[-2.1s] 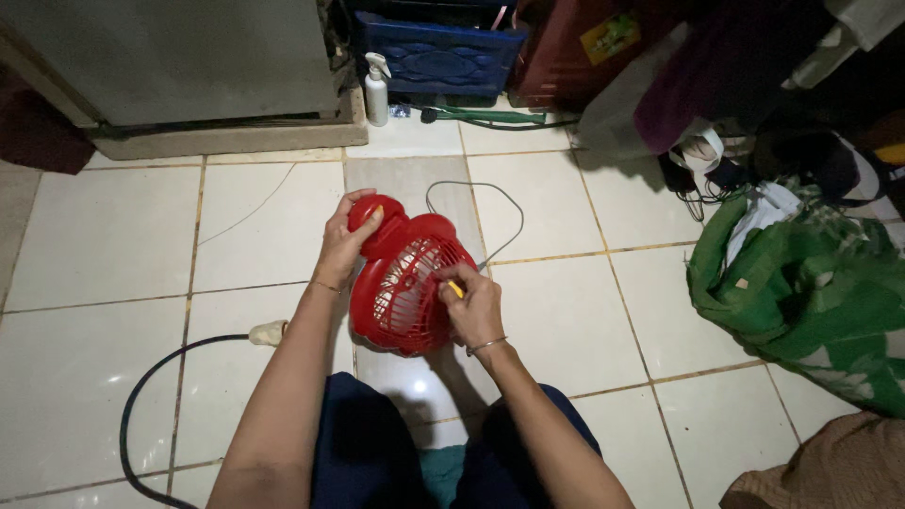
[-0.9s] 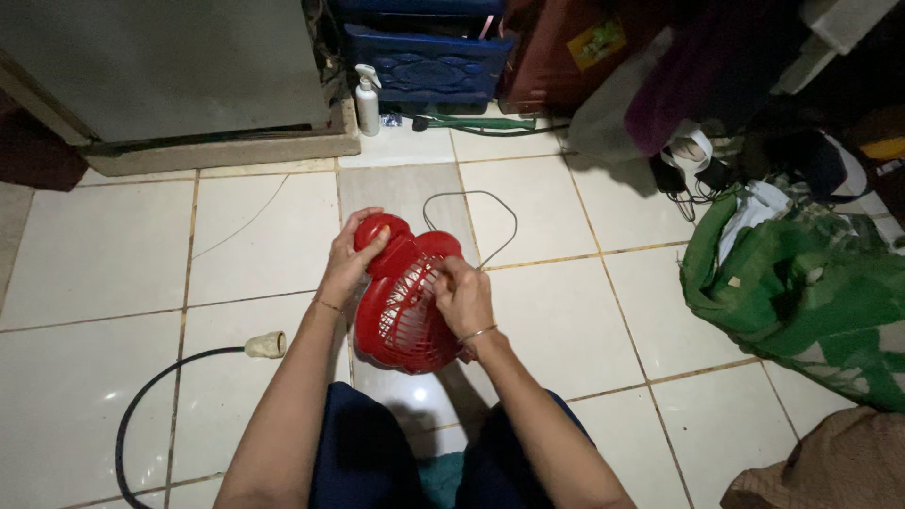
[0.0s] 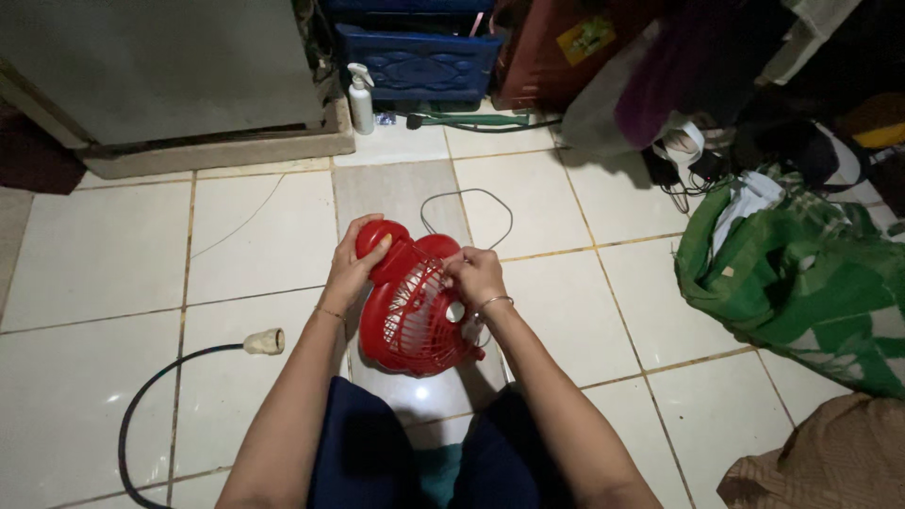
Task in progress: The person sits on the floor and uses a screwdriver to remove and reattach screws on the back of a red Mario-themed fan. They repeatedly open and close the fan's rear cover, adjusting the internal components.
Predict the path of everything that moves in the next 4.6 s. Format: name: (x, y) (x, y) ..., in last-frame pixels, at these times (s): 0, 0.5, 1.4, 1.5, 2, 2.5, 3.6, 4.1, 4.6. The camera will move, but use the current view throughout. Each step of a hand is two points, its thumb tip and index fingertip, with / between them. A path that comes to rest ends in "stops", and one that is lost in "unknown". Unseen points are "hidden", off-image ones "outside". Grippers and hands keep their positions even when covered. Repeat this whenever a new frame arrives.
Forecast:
red Mario-themed fan: (419, 305) (425, 324) (430, 333) (431, 333) (418, 326) (411, 321) (416, 329) (411, 331) (433, 328)
yellow-handled screwdriver: (455, 264) (455, 333) (493, 337) (486, 337) (460, 327) (512, 314) (520, 302) (522, 329) (498, 328)
left hand: (388, 238)/(382, 217) (357, 302)/(345, 289) (369, 339)/(353, 319) (369, 339)/(352, 318) (359, 338)/(338, 313) (348, 331)/(324, 306) (362, 325)/(338, 295) (358, 317)/(334, 287) (400, 306)/(380, 276)
right hand: (452, 265)/(446, 266) (455, 341)/(450, 330) (485, 338)/(491, 336) (478, 337)/(479, 334) (443, 326)/(451, 310) (500, 311)/(504, 303) (509, 299)/(507, 295) (512, 335)/(510, 334) (488, 325)/(487, 323)

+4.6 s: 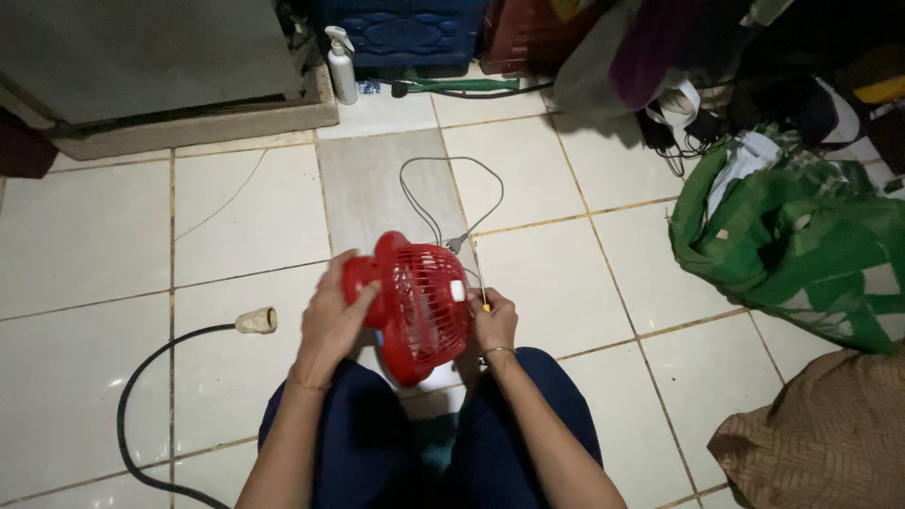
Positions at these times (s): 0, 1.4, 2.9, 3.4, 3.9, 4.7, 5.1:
red Mario-themed fan: (413, 304) (428, 255) (431, 277) (432, 270) (425, 265) (450, 263) (454, 270)
yellow-handled screwdriver: (484, 300) (499, 239) (534, 284) (509, 278) (500, 278) (512, 297) (507, 305)
left hand: (376, 283)/(353, 252) (433, 203)/(409, 179) (443, 254)/(409, 198) (429, 239)/(394, 187) (418, 236)/(386, 180) (437, 257)/(427, 190) (464, 262)/(442, 189)
right hand: (473, 297)/(472, 295) (474, 251)/(477, 232) (526, 280)/(523, 281) (492, 278)/(499, 262) (476, 284)/(490, 265) (477, 307)/(501, 299) (470, 314)/(498, 310)

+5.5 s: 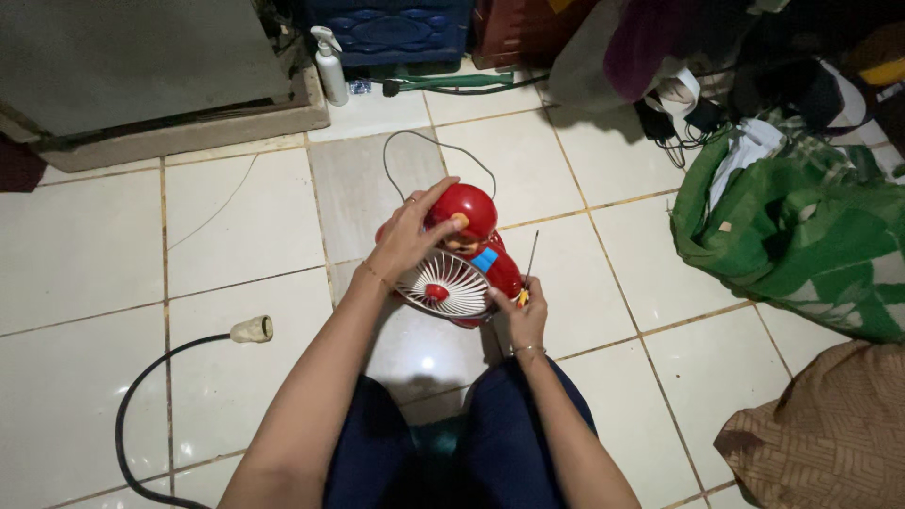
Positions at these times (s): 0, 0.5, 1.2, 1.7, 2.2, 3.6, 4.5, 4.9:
red Mario-themed fan: (452, 264) (458, 260) (448, 264) (435, 264) (432, 254) (439, 258) (461, 257) (456, 265)
yellow-handled screwdriver: (525, 291) (521, 281) (520, 297) (505, 306) (515, 296) hidden (525, 305) (537, 300)
left hand: (464, 221)/(454, 177) (463, 244)/(447, 193) (481, 230)/(441, 192) (450, 235)/(430, 190) (450, 229)/(423, 185) (420, 281)/(405, 226) (508, 223)/(474, 186) (482, 252)/(454, 217)
right hand: (492, 288)/(509, 279) (486, 289)/(505, 278) (506, 298)/(507, 293) (502, 304)/(497, 302) (498, 313)/(522, 306) (487, 304)/(523, 262) (506, 323)/(509, 321) (505, 321)/(522, 318)

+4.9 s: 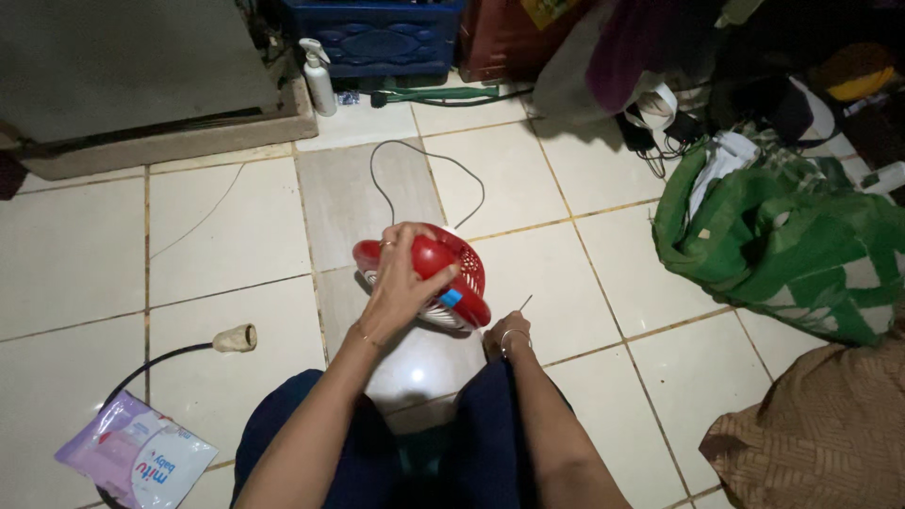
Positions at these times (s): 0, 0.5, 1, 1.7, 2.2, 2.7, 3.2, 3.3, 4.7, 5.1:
red Mario-themed fan: (431, 280) (409, 298) (382, 314) (383, 311) (389, 316) (400, 318) (395, 319) (395, 319) (409, 313) (405, 315)
yellow-handled screwdriver: (519, 311) (516, 314) (481, 307) (413, 335) (443, 304) (411, 353) (396, 338) (388, 334) hidden (365, 307)
left hand: (456, 267)/(429, 233) (405, 303)/(383, 286) (341, 318)/(312, 286) (327, 322)/(313, 291) (337, 333)/(317, 315) (338, 341)/(326, 329) (335, 337)/(325, 327) (334, 337)/(326, 326) (359, 340)/(341, 324) (357, 340)/(343, 327)
right hand: (487, 332)/(504, 329) (508, 318)/(510, 323) (479, 307)/(480, 293) (414, 339)/(416, 327) (443, 308)/(443, 298) (410, 360)/(407, 345) (399, 341)/(391, 326) (386, 338)/(377, 323) (349, 304)/(352, 303) (366, 298)/(373, 299)

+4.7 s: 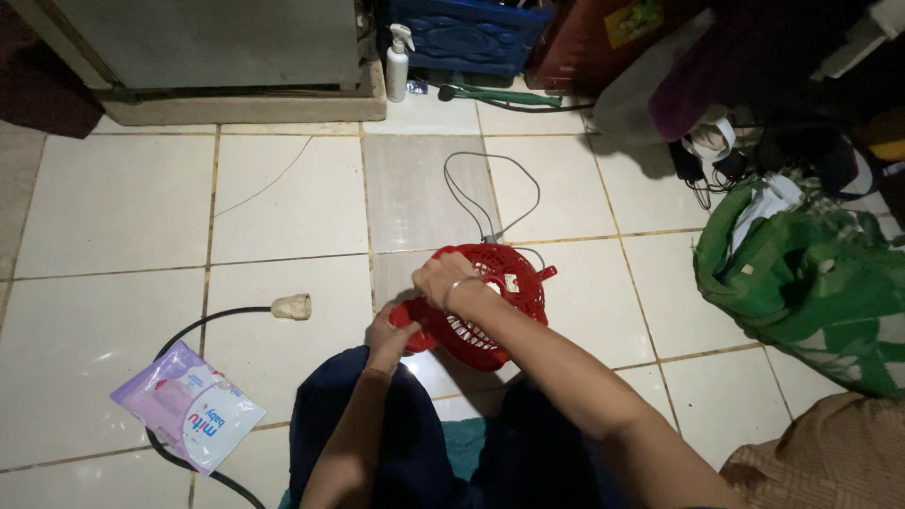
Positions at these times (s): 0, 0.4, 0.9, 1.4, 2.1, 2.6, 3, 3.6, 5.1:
yellow-handled screwdriver: hidden (439, 291) (426, 295) (433, 293) (421, 282) (419, 292) (429, 295) (427, 304) hidden
left hand: (423, 323)/(405, 305) (422, 322)/(407, 308) (420, 324)/(406, 302) (421, 318)/(409, 299) (420, 320)/(406, 297) (420, 317)/(409, 300) (419, 317)/(407, 300) (419, 328)/(408, 315) (464, 352)/(456, 328)
right hand: (428, 287)/(429, 286) (442, 283)/(446, 285) (438, 303)/(429, 295) (439, 300)/(445, 292) (411, 289)/(426, 285) (431, 299)/(422, 295) (437, 291)/(429, 283) (433, 306)/(429, 297) (449, 331)/(458, 325)

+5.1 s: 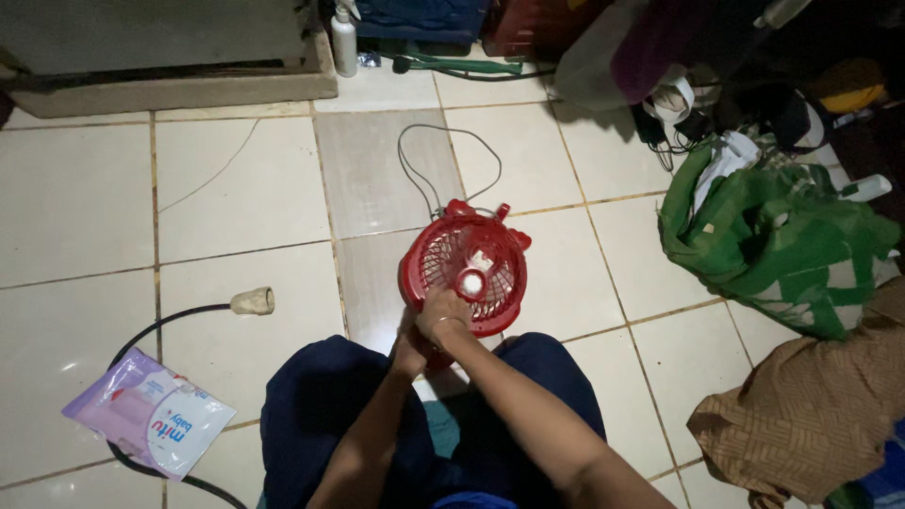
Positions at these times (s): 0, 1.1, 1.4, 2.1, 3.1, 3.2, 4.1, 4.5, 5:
red Mario-themed fan: (462, 276) (436, 264) (441, 262) (440, 260) stops
left hand: (441, 332)/(431, 309) (426, 326)/(413, 323) (415, 331)/(408, 318) (423, 324)/(411, 312) (410, 328)/(400, 310) (406, 327)/(400, 309) (410, 329)/(402, 313) (415, 336)/(408, 321) (432, 336)/(427, 320)
right hand: (423, 313)/(433, 306) (433, 321)/(428, 314) (426, 322)/(431, 310) (421, 320)/(414, 307) (420, 312)/(430, 304) (429, 309)/(427, 305) (423, 309)/(430, 299) (421, 333)/(428, 320) (431, 346)/(432, 337)

